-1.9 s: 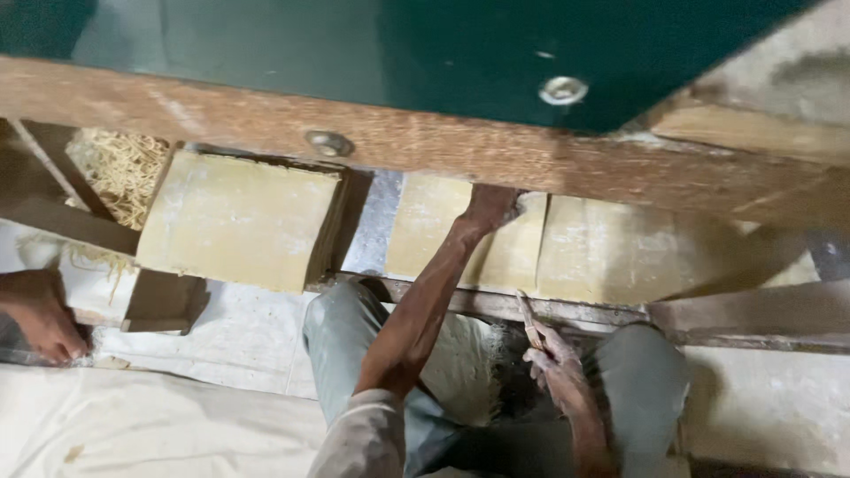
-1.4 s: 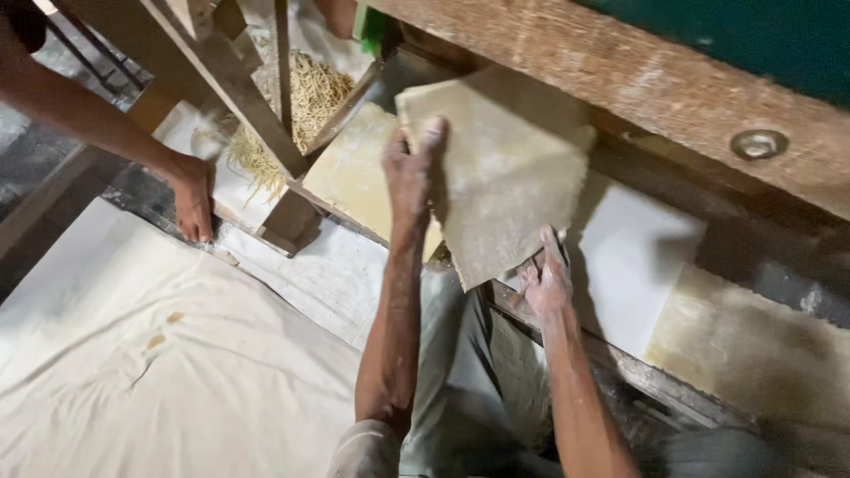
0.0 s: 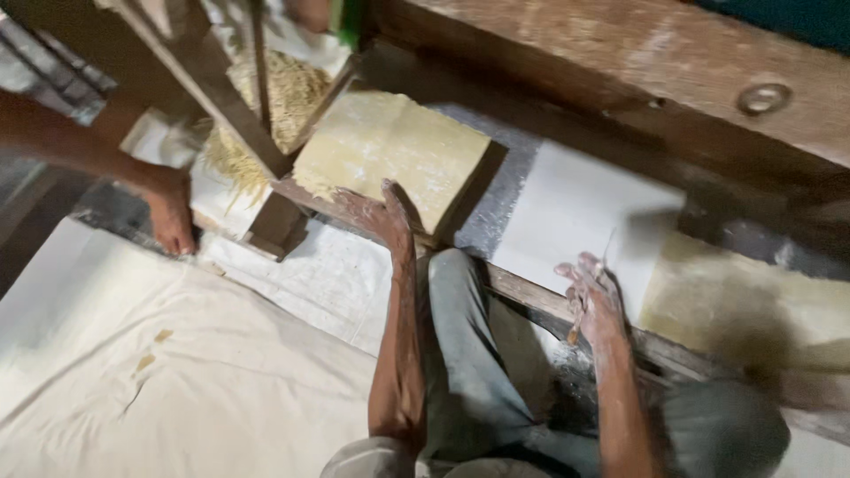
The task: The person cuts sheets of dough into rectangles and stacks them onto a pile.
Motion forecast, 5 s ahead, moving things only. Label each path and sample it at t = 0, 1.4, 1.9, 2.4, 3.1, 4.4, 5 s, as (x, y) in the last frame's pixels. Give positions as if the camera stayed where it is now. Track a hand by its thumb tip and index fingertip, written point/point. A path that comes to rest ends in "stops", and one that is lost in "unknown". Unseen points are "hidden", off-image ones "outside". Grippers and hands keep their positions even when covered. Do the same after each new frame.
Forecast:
small knife: (591, 289) (667, 324) (631, 263) (676, 293) (740, 336) (671, 263) (631, 303)
long dough sheet: (744, 312) (686, 293) (700, 283) (719, 285) (740, 271) outside outside
dough rectangle: (392, 153) (418, 165) (418, 165) (418, 165) (418, 165) hidden hidden
left hand: (392, 184)/(364, 198) (532, 230)/(522, 228) (546, 231)/(542, 228) (523, 218)/(525, 214) (458, 149)/(456, 156) (567, 239)/(571, 233) (631, 295)/(638, 269)
right hand: (578, 273)/(581, 261) (644, 319)/(656, 310) (628, 273)/(638, 269) (734, 377)/(733, 365) (721, 308)/(732, 304) (659, 270)/(676, 245) (612, 327)/(624, 311)

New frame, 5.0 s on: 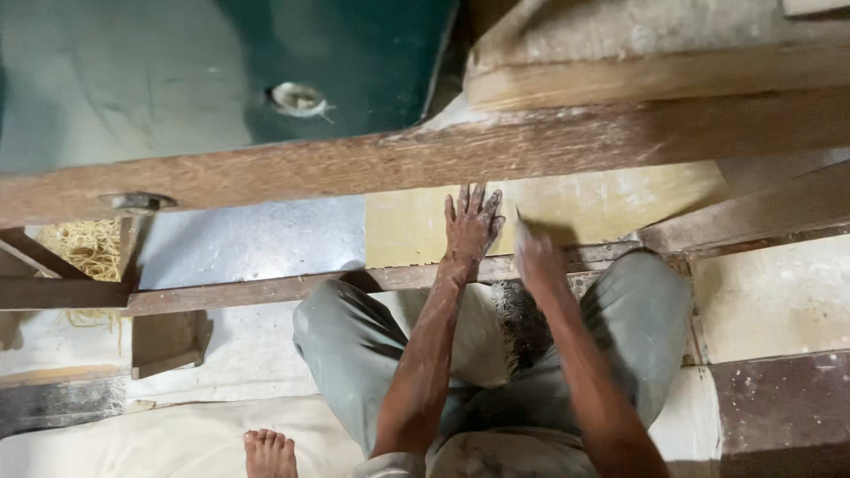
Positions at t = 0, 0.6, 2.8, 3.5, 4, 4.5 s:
small knife: (522, 226) (533, 291) hidden hidden hidden (572, 257)
long dough sheet: (545, 212) (545, 212) (625, 173) (565, 203) (516, 214) (493, 229)
dough rectangle: hidden (440, 211) (236, 227) stops
left hand: (511, 223)/(507, 195) (394, 216)/(371, 197) (486, 123)/(475, 122) (411, 202)/(403, 188) (369, 207)/(369, 198) (359, 204)/(367, 208)
right hand: (516, 256)/(520, 235) (543, 309)/(535, 310) (715, 131)/(719, 131) (553, 259)/(566, 240) (590, 234)/(593, 219) (589, 214)/(589, 207)

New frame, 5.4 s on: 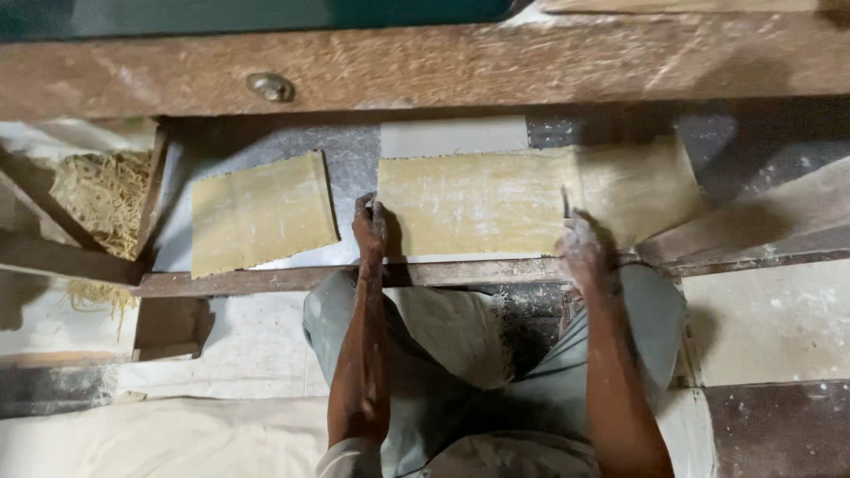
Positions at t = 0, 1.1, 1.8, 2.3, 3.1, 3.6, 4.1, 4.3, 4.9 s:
small knife: (567, 212) (524, 192) (539, 285) (540, 293) (544, 297) (563, 297) (611, 221) (580, 194) (565, 190)
long dough sheet: (531, 202) (557, 203) (557, 203) (557, 203) (557, 203) (594, 193) (516, 200) (477, 205) (469, 206)
dough rectangle: hidden hidden (442, 206) (432, 212) (259, 219) stops
left hand: (378, 197)/(372, 185) (516, 242)/(514, 210) (498, 176)/(487, 149) (474, 163)/(477, 146) (231, 265)/(234, 269) (556, 213)/(521, 190) (449, 210)/(448, 198) (402, 217)/(409, 210) (386, 197)/(387, 215)
right hand: (567, 217)/(565, 221) (514, 205)/(519, 198) (547, 308)/(537, 297) (549, 318)/(544, 297) (551, 317)/(545, 297) (565, 328)/(556, 316) (586, 240)/(612, 229) (558, 207)/(581, 201) (539, 202)/(549, 203)

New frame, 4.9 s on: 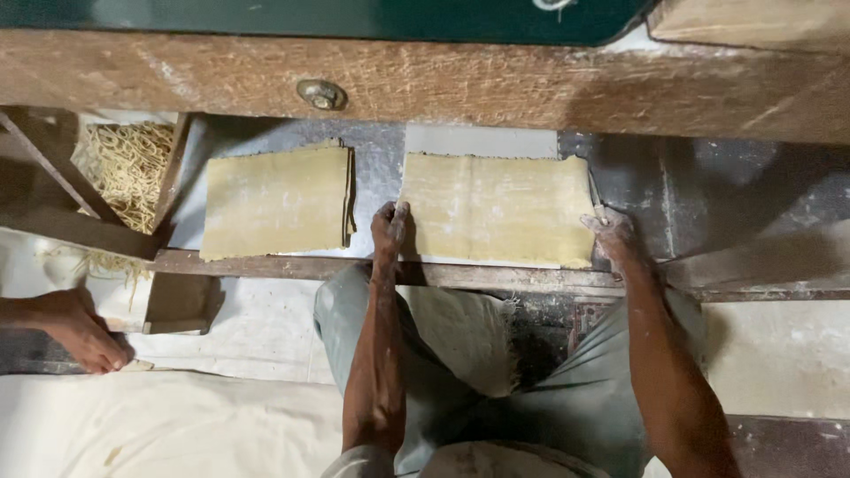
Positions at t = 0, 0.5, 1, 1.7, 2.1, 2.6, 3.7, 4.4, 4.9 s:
small knife: (596, 202) (570, 189) (554, 186) (546, 273) (546, 284) (555, 285) (558, 291) (562, 227) (565, 246)
long dough sheet: (498, 210) (502, 211) (502, 211) (502, 211) (502, 211) (502, 211) (502, 211) (565, 213) (603, 221)
dough rectangle: hidden hidden hidden hidden (464, 204) (473, 212) (261, 200) (266, 200) (276, 201)
left hand: (412, 192)/(411, 210) (438, 210)/(433, 195) (563, 200)/(557, 200) (516, 176)/(518, 185) (540, 170)/(545, 143) (531, 131)/(553, 123) (225, 214)/(239, 225) (306, 241)/(293, 246) (452, 248)/(438, 230)
right hand: (567, 212)/(577, 213) (604, 194)/(573, 169) (544, 209)/(553, 190) (543, 289)/(547, 274) (534, 302)/(540, 302) (559, 282)/(542, 306) (562, 311)/(556, 288) (551, 252)/(563, 241) (674, 207)/(698, 200)

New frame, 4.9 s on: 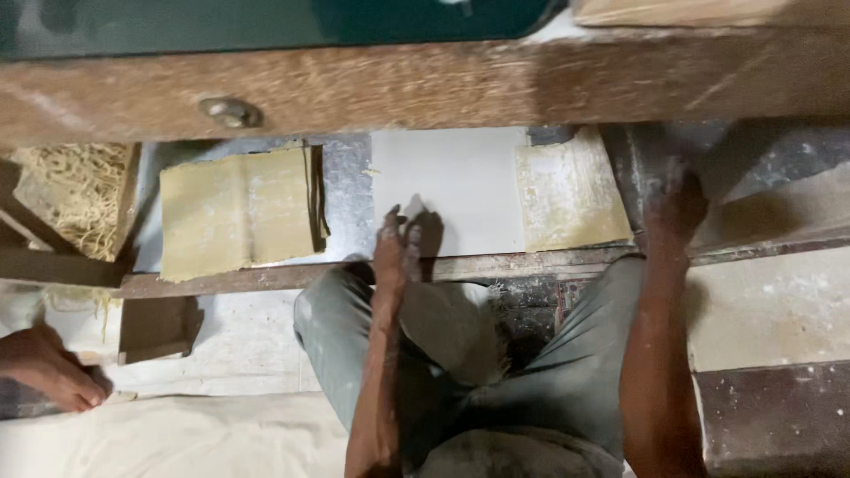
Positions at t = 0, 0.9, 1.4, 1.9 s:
small knife: (537, 224) (546, 255) (529, 222) (467, 177)
long dough sheet: (571, 195) (463, 207) (419, 212) (415, 209)
left hand: (424, 241)/(408, 224) (431, 203)/(412, 158) (478, 218)/(446, 184) (467, 212)/(448, 183)
right hand: (637, 174)/(660, 165) (546, 251)/(539, 250) (551, 229)/(540, 236) (462, 199)/(460, 170)

